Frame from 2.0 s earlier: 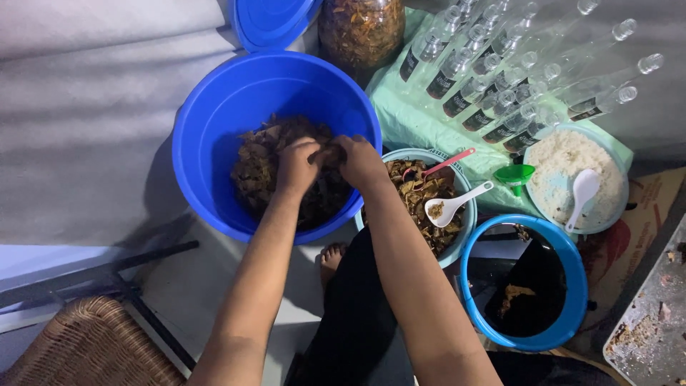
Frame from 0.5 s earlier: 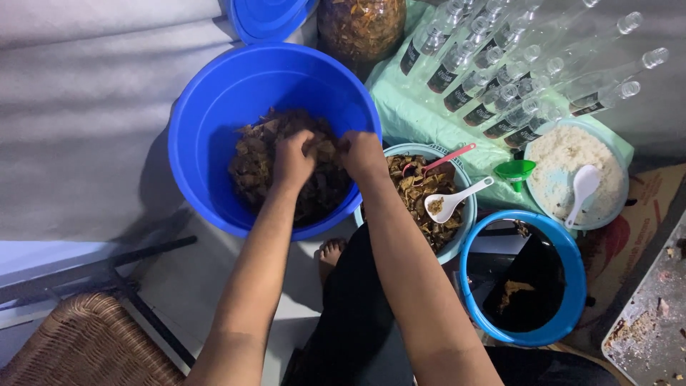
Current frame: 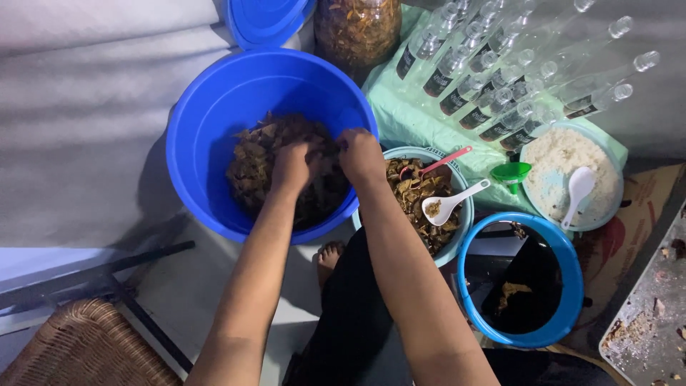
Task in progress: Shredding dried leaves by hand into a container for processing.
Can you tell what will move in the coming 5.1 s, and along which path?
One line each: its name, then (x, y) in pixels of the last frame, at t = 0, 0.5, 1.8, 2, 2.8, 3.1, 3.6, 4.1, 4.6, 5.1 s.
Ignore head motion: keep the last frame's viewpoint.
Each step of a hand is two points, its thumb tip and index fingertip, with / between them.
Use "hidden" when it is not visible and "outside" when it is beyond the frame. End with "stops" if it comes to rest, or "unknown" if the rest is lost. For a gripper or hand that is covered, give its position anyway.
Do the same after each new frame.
left hand: (318, 159)/(316, 153) (319, 154)/(314, 155) (320, 150)/(319, 147) (342, 139)/(335, 143) (666, 253)/outside outside (680, 282)/outside (679, 272)/outside (663, 267)/outside (684, 294)/(685, 259)
right hand: (346, 148)/(340, 143) (336, 144)/(334, 142) (367, 162)/(370, 141) (412, 156)/(415, 135) outside outside outside outside (682, 298)/outside (669, 307)/outside

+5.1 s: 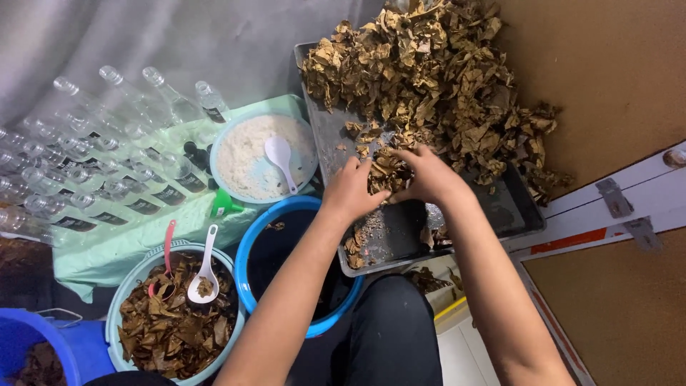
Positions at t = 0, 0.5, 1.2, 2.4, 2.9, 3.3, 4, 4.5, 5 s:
handful of dried brown leaves: (388, 172) (378, 176) (371, 178) (363, 198) (236, 227) (52, 349) outside outside outside
left hand: (384, 192)/(368, 163) (364, 192)/(364, 159) (355, 192)/(366, 166) (348, 195)/(351, 200) (220, 240)/(225, 242) (67, 368)/(59, 361) outside outside outside
right hand: (394, 203)/(391, 154) (381, 201)/(373, 160) (374, 199)/(371, 175) (372, 199)/(367, 192) (257, 222)/(253, 212) (82, 326)/(83, 312) outside outside outside/(41, 384)

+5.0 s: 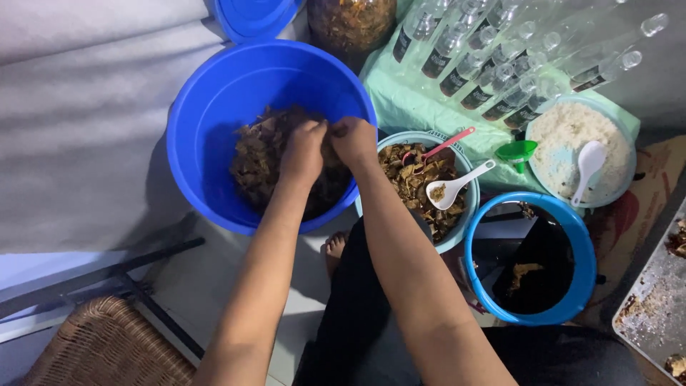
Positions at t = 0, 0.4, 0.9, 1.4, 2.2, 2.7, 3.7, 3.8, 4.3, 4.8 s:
handful of dried brown leaves: (331, 132) (321, 135) (329, 142) (324, 143) (322, 143) (311, 141) (312, 150) (314, 150) (324, 143) (320, 151)
left hand: (314, 146)/(327, 128) (305, 134)/(314, 127) (313, 144)/(320, 151) (309, 150)/(314, 139) (301, 151)/(310, 157) (308, 148)/(306, 138) (307, 150)/(308, 150) (308, 153)/(309, 152) (315, 153)/(318, 139) (311, 151)/(314, 157)
right hand: (332, 136)/(333, 131) (321, 145)/(316, 134) (336, 149)/(328, 146) (332, 156)/(327, 151) (332, 146)/(327, 136) (319, 150)/(319, 141) (323, 159)/(317, 152) (323, 159)/(319, 151) (330, 148)/(330, 142) (333, 155)/(331, 156)

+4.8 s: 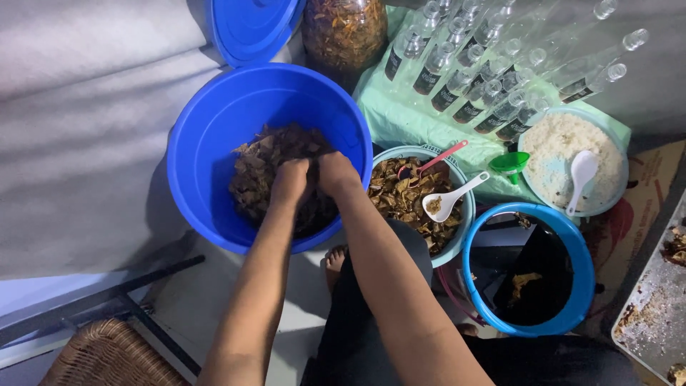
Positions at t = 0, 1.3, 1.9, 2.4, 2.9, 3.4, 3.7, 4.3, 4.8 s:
left hand: (304, 169)/(307, 175) (298, 168)/(304, 175) (310, 173)/(314, 168) (311, 169)/(312, 163) (304, 170)/(300, 171) (296, 173)/(299, 176) (307, 176)/(311, 177) (303, 172)/(297, 172) (339, 165)/(334, 167)
right hand: (326, 172)/(324, 173) (338, 164)/(329, 165) (330, 165)/(324, 162) (328, 162)/(324, 161) (336, 168)/(330, 172) (333, 156)/(332, 161) (329, 166)/(325, 172) (342, 158)/(337, 146) (367, 187)/(371, 175)

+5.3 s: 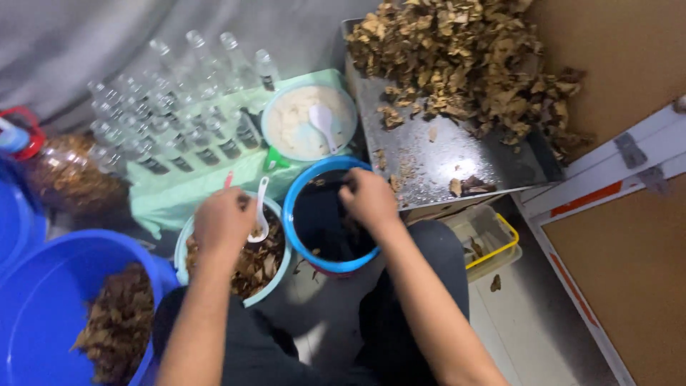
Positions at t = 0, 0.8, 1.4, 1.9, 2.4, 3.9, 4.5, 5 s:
handful of dried brown leaves: hidden (508, 108) (465, 129) (463, 134) (459, 135) (444, 137) (392, 128) (238, 169)
left hand: (254, 201)/(244, 201) (432, 141)/(431, 124) (448, 128)/(461, 100) (447, 147)/(455, 125) (437, 144)/(461, 106) (425, 136)/(438, 133) (373, 125)/(384, 122) (222, 171)/(230, 169)
right hand: (345, 189)/(346, 183) (485, 124)/(506, 106) (464, 140)/(460, 121) (463, 141)/(471, 116) (457, 146)/(463, 123) (447, 147)/(440, 132) (396, 137)/(388, 121) (254, 176)/(239, 169)

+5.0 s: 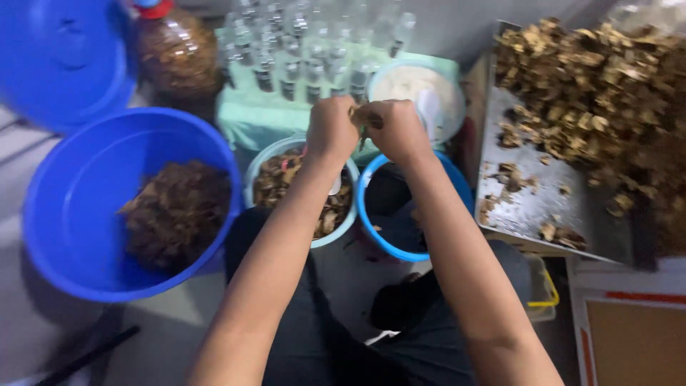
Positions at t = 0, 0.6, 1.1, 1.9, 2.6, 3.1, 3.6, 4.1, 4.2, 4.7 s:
handful of dried brown leaves: (362, 118) (172, 179) (166, 189) (168, 187) (175, 188) (177, 187) (178, 188) (177, 190) stops
left hand: (348, 114)/(355, 115) (163, 187)/(165, 179) (155, 196)/(151, 186) (162, 195)/(162, 189) (169, 193)/(161, 188) (165, 192)/(164, 185) (176, 190)/(169, 187) (180, 195)/(174, 195) (178, 198)/(175, 197) (175, 200)/(175, 204)
right hand: (373, 132)/(363, 119) (192, 180)/(185, 176) (182, 184)/(176, 180) (182, 188)/(161, 175) (189, 181)/(185, 178) (193, 185)/(188, 174) (189, 186)/(185, 181) (193, 187)/(186, 189) (192, 187)/(187, 190) (193, 189)/(191, 186)

